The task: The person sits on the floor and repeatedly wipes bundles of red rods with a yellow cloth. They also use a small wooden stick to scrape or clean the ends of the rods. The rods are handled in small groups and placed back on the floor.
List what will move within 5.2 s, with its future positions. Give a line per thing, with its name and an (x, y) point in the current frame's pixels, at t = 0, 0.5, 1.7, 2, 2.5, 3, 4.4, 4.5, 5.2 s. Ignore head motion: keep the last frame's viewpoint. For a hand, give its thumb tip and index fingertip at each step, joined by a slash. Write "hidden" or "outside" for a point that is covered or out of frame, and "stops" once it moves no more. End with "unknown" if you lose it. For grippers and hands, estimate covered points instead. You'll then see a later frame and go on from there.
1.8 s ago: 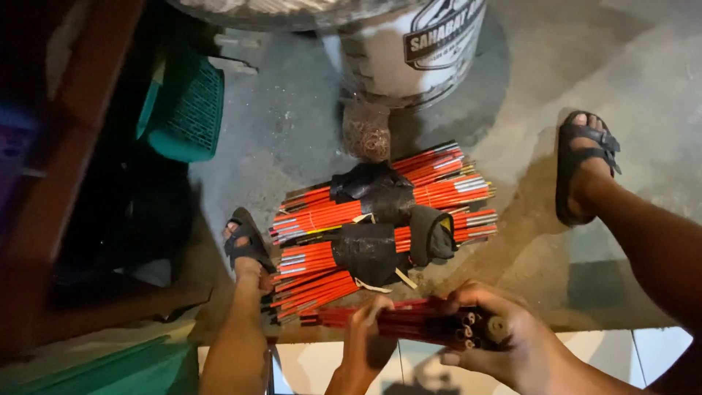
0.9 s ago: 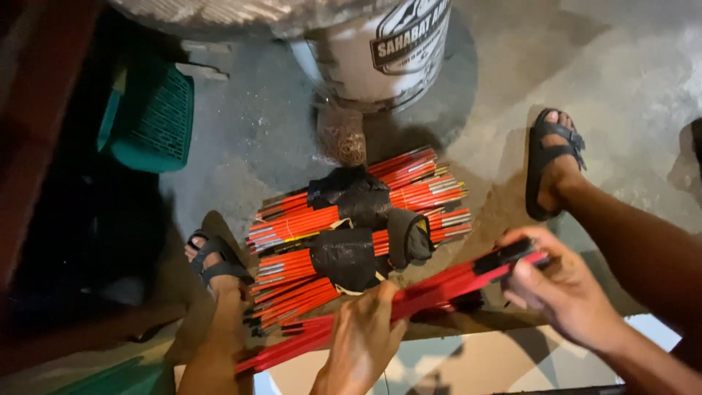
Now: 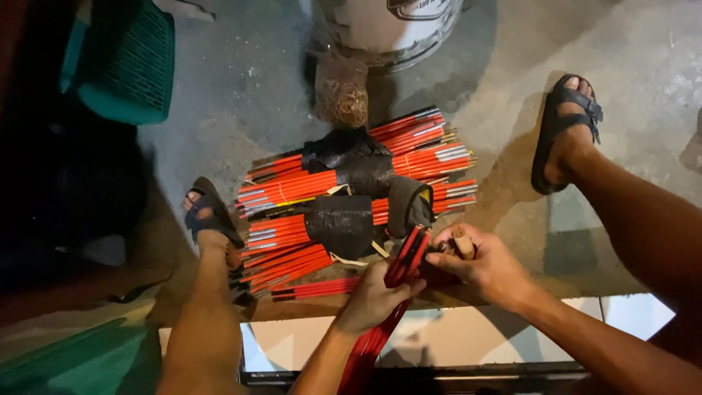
small wooden-handled awl: (464, 246) (501, 192) (466, 207) (465, 210) (485, 196) (468, 208) (477, 217) stops
left hand: (424, 281)/(418, 281) (416, 281)/(413, 255) (421, 286)/(417, 267) (419, 286)/(423, 263) (422, 299)/(407, 276) (427, 299)/(406, 283) (408, 298)/(400, 283) (410, 295)/(404, 270) (407, 296)/(396, 291)
right hand: (430, 259)/(438, 252) (507, 174)/(486, 193) (453, 216)/(459, 190) (457, 221)/(456, 191) (472, 205)/(475, 192) (468, 217)/(469, 197) (469, 214)/(479, 205) (468, 216)/(482, 213) (470, 217)/(472, 208)

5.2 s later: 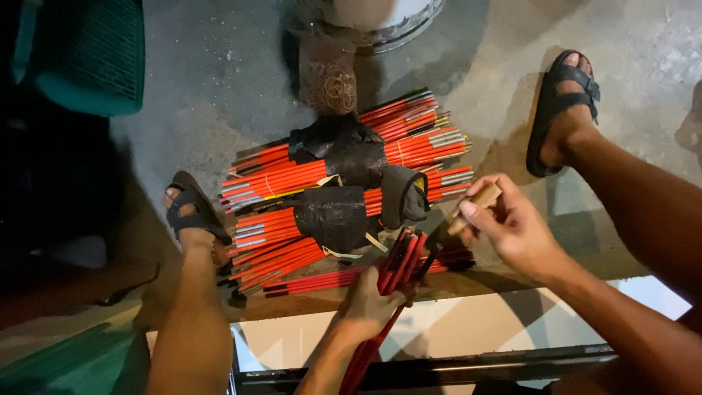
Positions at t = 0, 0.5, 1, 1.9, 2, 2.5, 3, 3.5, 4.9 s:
small wooden-handled awl: (474, 208) (475, 209) (477, 206) (461, 221) (461, 223) (480, 203) (449, 230) (457, 223) (474, 212)
left hand: (402, 292)/(391, 286) (405, 284)/(393, 278) (415, 296)/(408, 279) (417, 297)/(408, 281) (415, 298)/(405, 279) (419, 298)/(402, 279) (414, 294)/(408, 280) (414, 291)/(408, 280) (407, 300)/(397, 289)
right hand: (466, 209)/(468, 199) (474, 215)/(467, 210) (475, 206)/(471, 189) (457, 221)/(457, 211) (455, 222)/(456, 215) (478, 192)/(478, 184) (454, 231)/(440, 211) (456, 223)/(446, 204) (460, 216)/(472, 188)

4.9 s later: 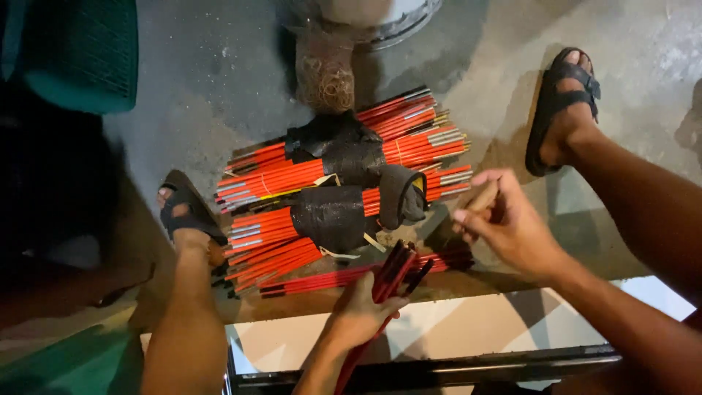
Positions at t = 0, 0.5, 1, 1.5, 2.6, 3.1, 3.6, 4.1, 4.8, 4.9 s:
bundle of red rods with black ends: (371, 323) (373, 316) (364, 310) (366, 303) (255, 264) (405, 230) (399, 239) (399, 243) (395, 233) (387, 239)
small wooden-handled awl: (475, 207) (462, 224) hidden hidden hidden hidden hidden hidden hidden hidden
left hand: (406, 296)/(395, 284) (415, 298)/(392, 284) (399, 292)/(393, 274) (401, 278)/(391, 261) (10, 253)/(29, 247) (273, 163)/(283, 164) (354, 136)/(357, 139) (370, 141)/(374, 141) (351, 136)/(348, 143) (338, 133)/(345, 133)
right hand: (461, 211)/(473, 183) (441, 236)/(458, 215) (548, 151)/(566, 96) (562, 144)/(564, 89) (502, 231)/(483, 193) (452, 317)/(451, 292) (370, 357)/(384, 313) (354, 364)/(375, 323) (360, 349)/(378, 307) (359, 364)/(377, 324)

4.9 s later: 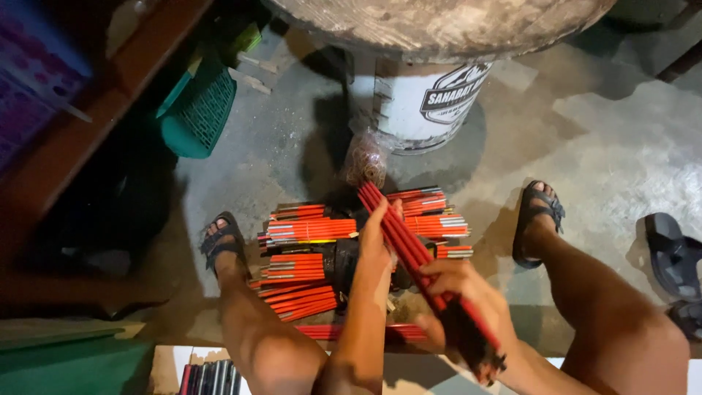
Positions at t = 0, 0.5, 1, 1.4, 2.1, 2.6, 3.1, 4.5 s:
bundle of red rods with black ends: (422, 269) (316, 245) (276, 223) (320, 244) (327, 234) (346, 243) (266, 242) (294, 247)
gray and yellow cloth: (418, 256) (418, 256) (431, 261) (464, 249) (478, 219) (407, 285) (468, 328) (453, 290)
left hand: (386, 201)/(387, 203) (325, 229)/(336, 226) (310, 232)/(318, 216) (335, 234)/(346, 228) (348, 230)/(356, 225) (358, 233)/(361, 226) (244, 219)/(249, 207) (295, 233)/(285, 213)
right hand: (418, 318)/(430, 295) (455, 298)/(450, 274) (446, 259)/(436, 246) (482, 231)/(486, 230) (486, 217)/(500, 241) (386, 294)/(387, 272) (442, 297)/(453, 328) (439, 303)/(454, 310)

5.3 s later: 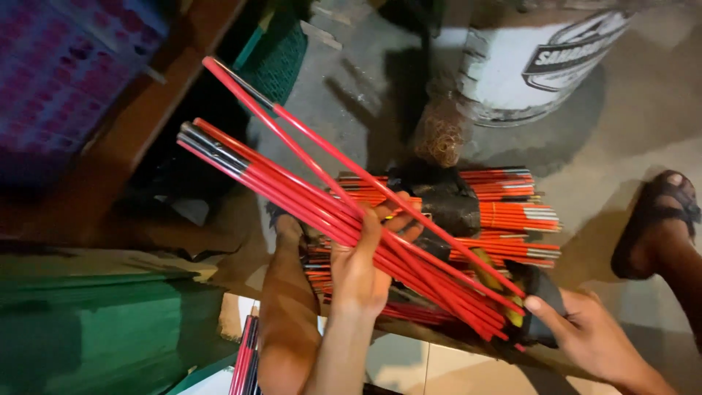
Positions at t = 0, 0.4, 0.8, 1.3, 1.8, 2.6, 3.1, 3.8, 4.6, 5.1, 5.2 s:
bundle of red rods with black ends: (351, 223) (351, 231) (352, 233) (346, 227) (332, 233) (375, 258) (365, 252) (299, 243) (329, 198) (442, 239) (480, 252)
small wooden-handled awl: hidden hidden hidden hidden hidden (622, 225) (622, 225) (622, 225) (631, 243) (638, 257) (640, 260)
gray and yellow cloth: (524, 298) (538, 289) (579, 279) (499, 318) (524, 328) (579, 309) (576, 275) (487, 204) (463, 190) stops
left hand: (371, 215)/(376, 211) (336, 208)/(351, 213) (311, 202)/(331, 210) (325, 204)/(345, 205) (334, 207)/(336, 202) (317, 202)/(327, 201) (310, 203)/(321, 204) (250, 204)/(266, 208) (393, 223)/(380, 219) (450, 220)/(433, 228) (483, 230)/(456, 245)
right hand: (529, 302)/(543, 324) (571, 284)/(562, 312) (641, 324)/(589, 315) (500, 342)/(494, 316) (531, 324)/(530, 326) (623, 312)/(602, 300) (619, 301)/(605, 295) (556, 237)/(551, 225) (580, 231)/(588, 232) unknown

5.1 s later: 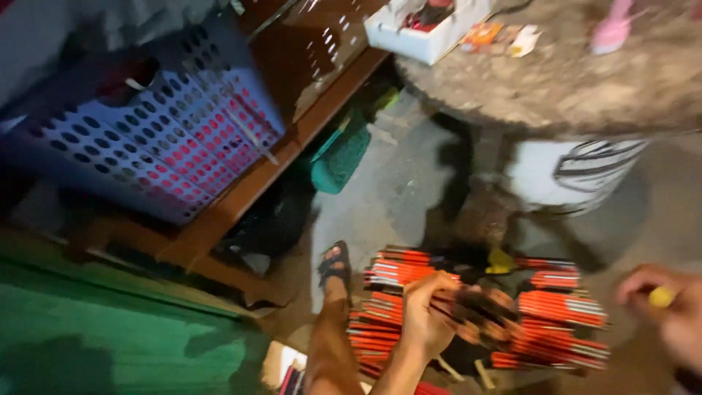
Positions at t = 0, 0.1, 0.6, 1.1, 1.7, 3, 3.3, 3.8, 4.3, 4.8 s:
bundle of red rods with black ends: (466, 309) (498, 324) (537, 324) (554, 337) (554, 326) (581, 341) (569, 335) (570, 337) (487, 334) (406, 292)
small wooden-handled awl: (653, 352) (654, 354) outside outside outside hidden outside outside (662, 393) hidden
left hand: (473, 294)/(459, 299) (501, 305)/(478, 316) (533, 302)/(520, 295) (552, 305)/(544, 312) (540, 302)/(551, 298) (550, 279)/(555, 284) (562, 275)/(569, 282) (566, 285)/(574, 294) (468, 261)/(479, 267) (416, 273)/(420, 265)

